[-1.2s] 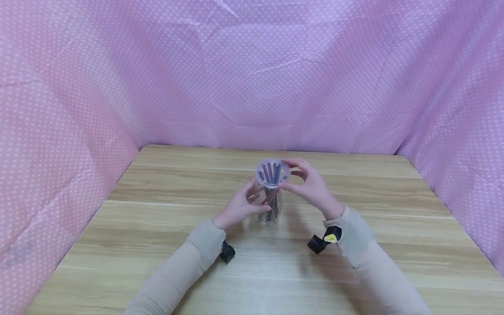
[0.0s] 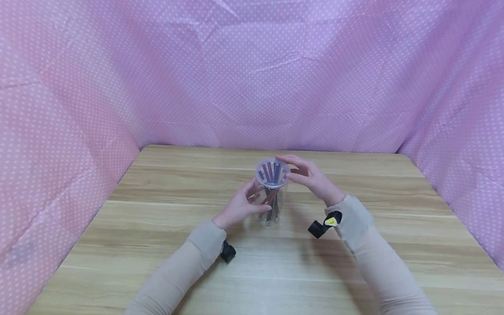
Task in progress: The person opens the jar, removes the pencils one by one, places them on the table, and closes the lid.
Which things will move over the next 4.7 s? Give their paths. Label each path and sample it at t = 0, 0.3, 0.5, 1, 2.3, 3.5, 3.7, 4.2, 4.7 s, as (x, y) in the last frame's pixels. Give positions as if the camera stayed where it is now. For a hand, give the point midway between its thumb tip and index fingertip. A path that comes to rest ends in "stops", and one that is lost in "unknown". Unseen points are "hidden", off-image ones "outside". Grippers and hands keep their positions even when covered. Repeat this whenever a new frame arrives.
translucent round plastic jar lid: (272, 172) (273, 173) (273, 174) (274, 174) (288, 167) (308, 204) (305, 209) (301, 214) (300, 214)
right hand: (280, 167) (277, 164) (277, 164) (277, 175) (289, 168) (309, 204) (306, 209) (303, 213) (302, 216)

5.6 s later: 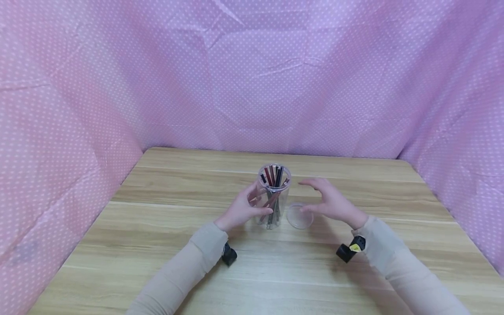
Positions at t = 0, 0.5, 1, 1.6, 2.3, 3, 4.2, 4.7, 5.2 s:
dark blue striped pencil: (276, 194) (276, 194) (276, 194) (276, 194) (275, 199) (271, 199) (309, 157) (325, 164) (331, 199)
right hand: (300, 197) (295, 174) (282, 174) (280, 179) (273, 187) (274, 185) (329, 122) (340, 131) (326, 166)

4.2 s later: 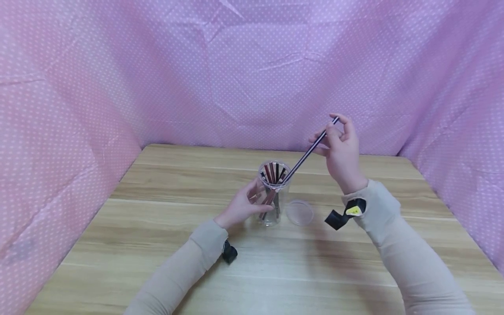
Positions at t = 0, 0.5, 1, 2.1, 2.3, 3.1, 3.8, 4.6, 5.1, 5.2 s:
dark blue striped pencil: (308, 153) (324, 161) (330, 196) (325, 206) (324, 210) (320, 210) (317, 208) stops
right hand: (328, 118) (339, 127) (326, 162) (318, 181) (316, 185) (311, 186) (309, 184) (306, 159) (285, 158) (282, 158)

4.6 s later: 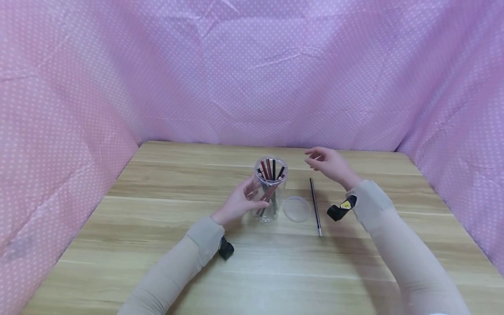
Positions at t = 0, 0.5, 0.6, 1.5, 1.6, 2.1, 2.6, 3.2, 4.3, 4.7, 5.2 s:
red pencil: (270, 180) (270, 180) (270, 180) (270, 180) (270, 180) (270, 180) (273, 189) (273, 196) (265, 192) (272, 170) (283, 150)
right hand: (305, 158) (283, 157) (280, 158) (266, 166) (266, 166) (264, 169) (267, 179) (268, 185) (267, 177) (273, 142) (290, 110)

